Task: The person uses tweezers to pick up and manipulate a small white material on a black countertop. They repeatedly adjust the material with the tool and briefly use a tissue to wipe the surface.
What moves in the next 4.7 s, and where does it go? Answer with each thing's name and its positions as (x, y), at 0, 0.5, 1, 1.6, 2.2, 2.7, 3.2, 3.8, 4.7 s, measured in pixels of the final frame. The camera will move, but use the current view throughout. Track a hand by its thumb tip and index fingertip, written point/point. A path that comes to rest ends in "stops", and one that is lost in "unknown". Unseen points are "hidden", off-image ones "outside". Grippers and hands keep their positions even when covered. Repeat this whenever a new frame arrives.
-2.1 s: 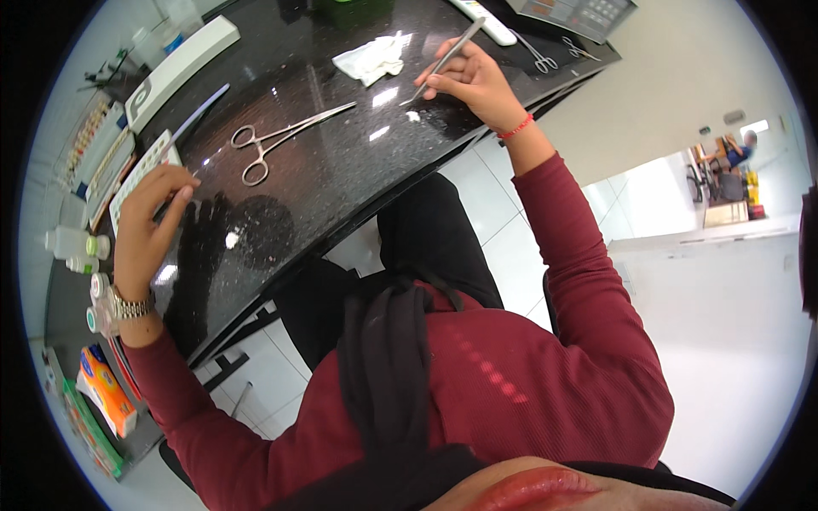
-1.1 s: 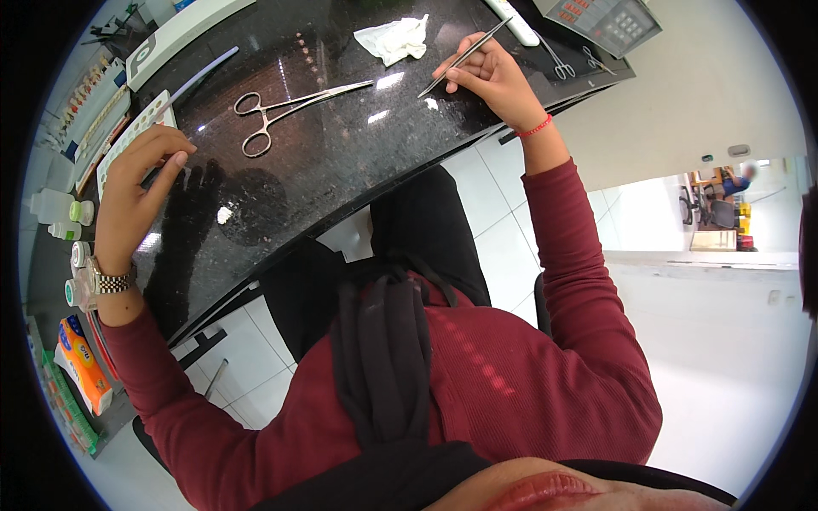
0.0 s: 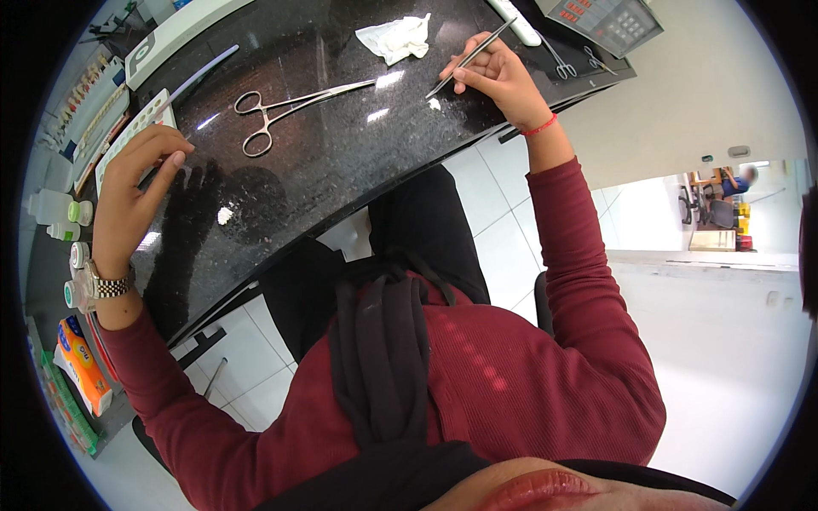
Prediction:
metal tweezers: (470, 57) (520, 86) (514, 113) (506, 123) (518, 131) (506, 146) (507, 136) (491, 103) (549, 40)
left hand: (174, 158)/(178, 153) (178, 155)/(182, 148) (176, 155)/(180, 150) (178, 154)/(182, 149) (179, 154)/(183, 148) (179, 154)/(183, 149) (179, 152)/(181, 148) (182, 140)/(182, 133) (169, 142)/(171, 136)
right hand: (458, 72)/(465, 55) (491, 84)/(515, 78) (482, 105)/(510, 103) (472, 113)/(493, 109) (482, 119)/(495, 114) (470, 125)/(486, 123) (469, 120)/(480, 114) (470, 84)/(460, 82) (550, 52)/(551, 49)

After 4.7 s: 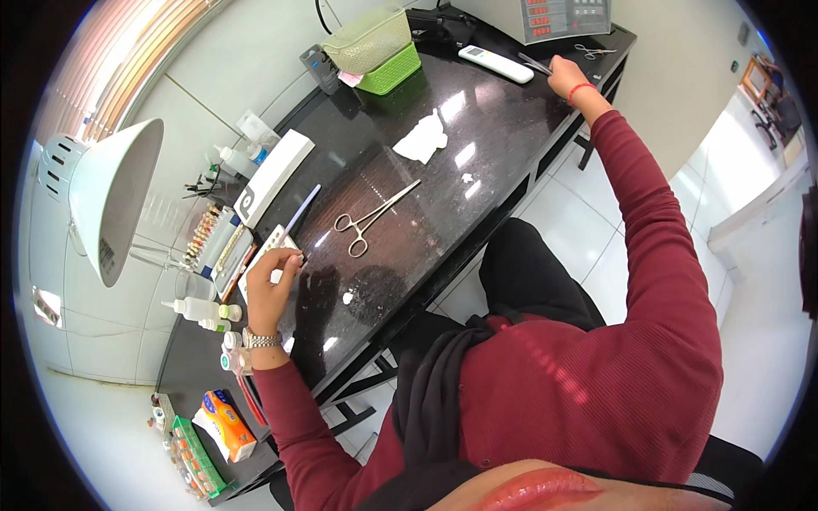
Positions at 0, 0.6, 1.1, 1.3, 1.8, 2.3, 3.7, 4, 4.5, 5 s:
metal tweezers: (538, 65) (541, 75) (544, 84) (544, 84) (544, 84) (544, 84) (544, 84) (544, 84) (544, 84) hidden
crumpled white tissue: (422, 138) (422, 138) (417, 112) (421, 94) (373, 119) (450, 98) stops
left hand: (295, 258)/(295, 255) (293, 255)/(293, 252) (298, 255)/(299, 250) (294, 246)/(295, 238) (306, 247)/(300, 258) (292, 234)/(294, 229) (315, 244)/(314, 244) (312, 243)/(310, 241) (314, 245)/(312, 243) (316, 240)/(314, 237)
right hand: (551, 73)/(551, 69) (521, 69)/(519, 60) (435, 112)/(417, 114) (435, 94)/(420, 96) (389, 115)/(377, 119) (466, 93)/(457, 90) (293, 177)/(290, 147) (291, 175)/(289, 146) (232, 181)/(217, 172) (230, 178)/(223, 171)

